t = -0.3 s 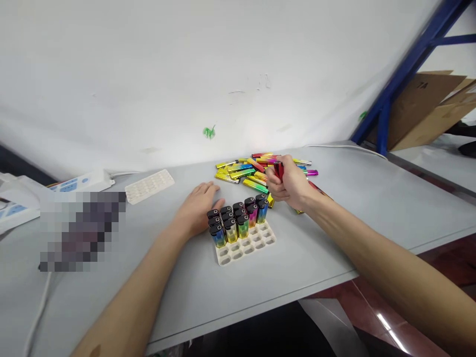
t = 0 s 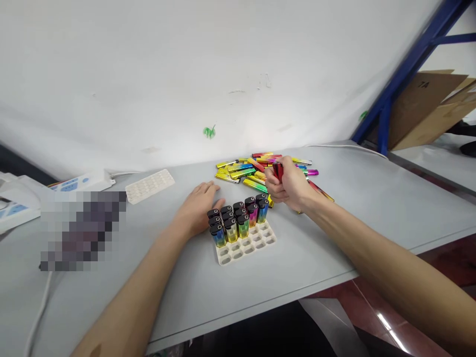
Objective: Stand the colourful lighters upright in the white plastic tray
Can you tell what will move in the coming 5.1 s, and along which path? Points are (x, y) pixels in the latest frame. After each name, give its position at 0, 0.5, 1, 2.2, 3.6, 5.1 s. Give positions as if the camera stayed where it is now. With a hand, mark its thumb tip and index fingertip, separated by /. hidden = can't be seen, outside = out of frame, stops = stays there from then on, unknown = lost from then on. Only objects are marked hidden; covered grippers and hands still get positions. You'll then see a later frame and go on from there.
red and gold lighter: (279, 172) (277, 173) (277, 176) (255, 222) stops
silver and gold lighter: (270, 201) (270, 201) (270, 201) (270, 201) (268, 175) (268, 176)
right hand: (272, 160)/(280, 179) (271, 158)/(276, 180) (269, 159)/(267, 169) (258, 177)/(269, 187) (263, 158)/(258, 180) (264, 163)/(269, 183)

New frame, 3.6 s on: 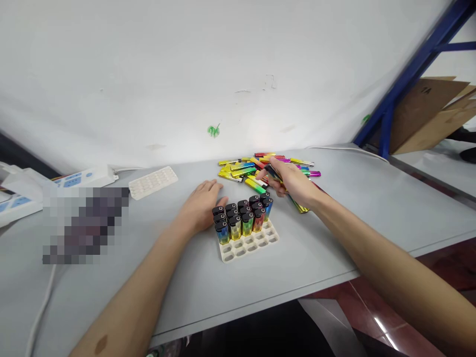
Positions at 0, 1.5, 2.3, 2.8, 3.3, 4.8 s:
silver and gold lighter: (273, 175) (273, 176) (274, 207) (271, 212) (271, 216) (270, 216)
green and gold lighter: (255, 185) (255, 185) (255, 185) (255, 185) (255, 185) (288, 171)
right hand: (268, 157)/(261, 179) (268, 163)/(273, 183) (275, 199)/(277, 193) (273, 215)/(278, 202) (275, 222)/(279, 207) (282, 147)/(274, 154)

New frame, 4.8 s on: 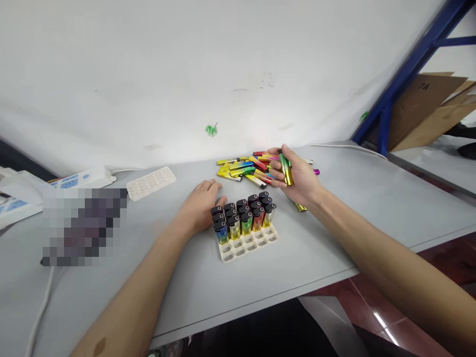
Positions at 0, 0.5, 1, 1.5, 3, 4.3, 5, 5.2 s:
green and gold lighter: (286, 170) (284, 160) (276, 173) (275, 173) (224, 237) (224, 241) stops
silver and gold lighter: (257, 180) (257, 180) (257, 180) (257, 180) (257, 180) (258, 178) (265, 176) (266, 177)
right hand: (280, 146)/(272, 153) (285, 138)/(280, 159) (271, 162)/(279, 179) (270, 163)/(276, 179) (214, 246)/(221, 231) (265, 183)/(269, 179) (262, 161)/(262, 183) (263, 168)/(269, 187)

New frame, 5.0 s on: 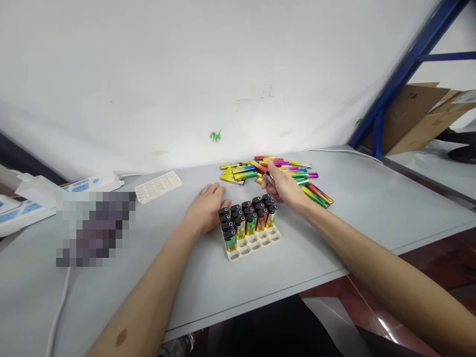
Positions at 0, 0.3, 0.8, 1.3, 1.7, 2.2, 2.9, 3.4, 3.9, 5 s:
silver and gold lighter: (268, 179) (268, 180) (268, 182) (267, 181) (274, 181) (243, 234) stops
blue and gold lighter: (296, 201) (296, 201) (296, 201) (296, 201) (296, 201) (296, 201) (294, 201) (285, 180) (285, 181) (277, 182)
right hand: (265, 165)/(264, 186) (265, 172)/(272, 190) (264, 171)/(270, 190) (268, 168)/(260, 189) (271, 173)/(275, 174) (242, 240)/(241, 232) (293, 205)/(302, 205) (280, 186)/(281, 187) (281, 169)/(287, 187) (279, 167)/(267, 184)

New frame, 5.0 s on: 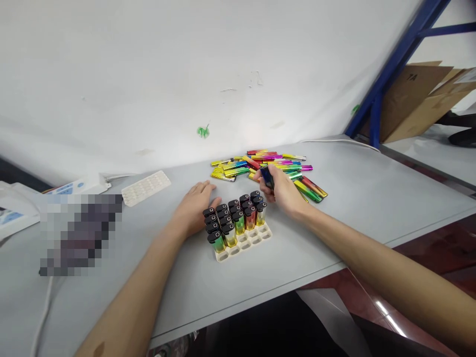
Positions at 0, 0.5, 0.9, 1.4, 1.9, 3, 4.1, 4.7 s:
blue and gold lighter: (267, 178) (284, 192) (245, 231) stops
green and gold lighter: (293, 196) (293, 196) (293, 196) (294, 196) (294, 195) (280, 177) (278, 180) (258, 222)
right hand: (267, 162)/(256, 180) (284, 186)/(285, 171) (246, 237)/(242, 224) (264, 209)/(268, 214) (297, 199)/(303, 205) (277, 164)/(280, 181) (270, 167)/(270, 180) (263, 223)/(263, 211)

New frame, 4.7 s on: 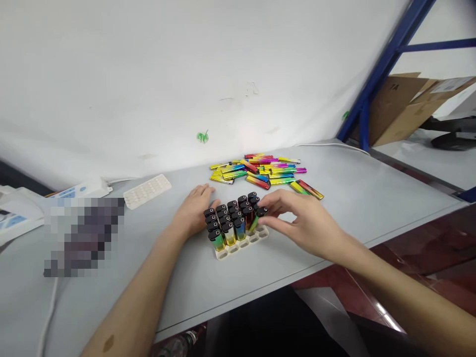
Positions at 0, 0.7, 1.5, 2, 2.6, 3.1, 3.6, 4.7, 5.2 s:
green and gold lighter: (298, 188) (288, 194) (280, 199) (272, 177) (267, 189) (265, 185) (272, 187) (273, 191) (266, 216)
right hand: (261, 221)/(260, 210) (280, 202)/(276, 195) (293, 204)/(287, 192) (265, 178)/(258, 174) (264, 180)/(255, 187) (255, 186)/(253, 184) (267, 174)/(274, 195) (270, 176)/(264, 194) (267, 215)/(269, 207)

